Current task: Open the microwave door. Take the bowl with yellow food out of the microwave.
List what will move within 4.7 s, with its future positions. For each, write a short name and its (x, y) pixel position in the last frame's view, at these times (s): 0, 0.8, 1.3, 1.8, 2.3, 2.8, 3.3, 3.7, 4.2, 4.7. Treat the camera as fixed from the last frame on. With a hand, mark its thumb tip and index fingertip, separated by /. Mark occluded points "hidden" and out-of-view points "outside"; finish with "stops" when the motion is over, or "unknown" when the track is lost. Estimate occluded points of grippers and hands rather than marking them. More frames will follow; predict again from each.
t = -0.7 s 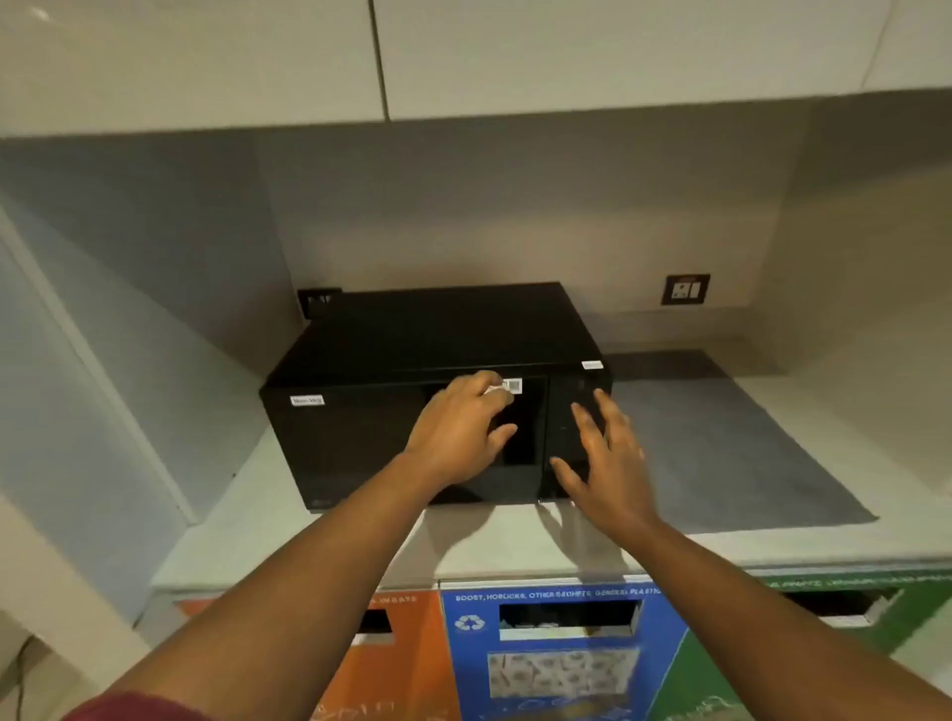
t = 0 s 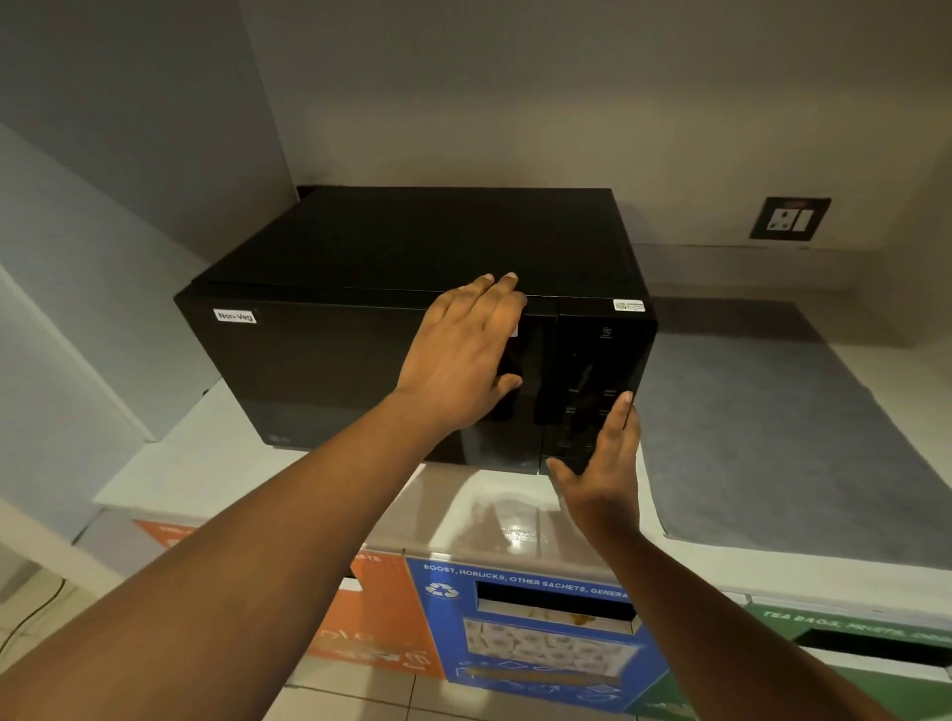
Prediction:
black microwave door: (381, 384) (367, 406) (335, 504) (117, 541) (90, 544) (94, 520) stops
glass bowl of yellow food: hidden hidden (409, 336) (409, 336) (409, 336) (409, 336) (409, 336) (409, 336) (406, 339) (394, 375)
left hand: (521, 376)/(519, 290) (514, 335)/(505, 368) (361, 421)/(374, 400) (142, 436)/(92, 346) (118, 437)/(94, 346) (153, 417)/(147, 348) (321, 380)/(315, 364) (370, 334)/(388, 335) (368, 326)/(384, 325) (345, 352)/(363, 351)
right hand: (550, 453)/(623, 392) (564, 411)/(615, 342) (475, 348)/(499, 278) (434, 369)/(471, 280) (442, 385)/(467, 284) (397, 391)/(429, 330) (437, 358)/(452, 342) (439, 328)/(428, 328) (424, 324)/(411, 329) (420, 362)/(406, 357)

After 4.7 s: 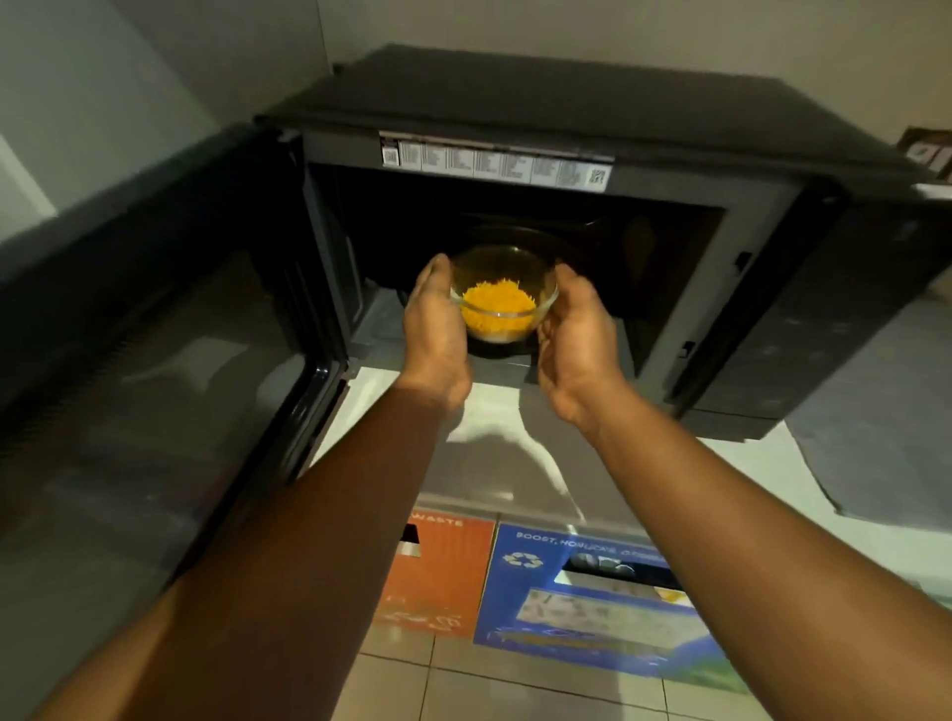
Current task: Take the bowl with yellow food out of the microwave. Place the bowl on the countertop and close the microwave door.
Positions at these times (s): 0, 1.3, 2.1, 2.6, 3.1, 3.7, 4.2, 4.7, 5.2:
black microwave door: (141, 416) (141, 416) (141, 416) (141, 416) (141, 416) (191, 427) (436, 432) (520, 315) (526, 288)
glass bowl of yellow food: (501, 297) outside outside outside stops
left hand: (452, 258)/(456, 265) outside (939, 376)/outside outside/(941, 406) (906, 185)/(934, 117) (256, 248)/(194, 135) (429, 217)/(337, 130) (745, 215)/(712, 138) (728, 196)/(736, 128)
right hand: (552, 278)/(528, 272) outside outside outside outside/(926, 161) (813, 254)/(832, 197) (849, 214)/(827, 198) (843, 181)/(826, 154) (783, 230)/(794, 167)

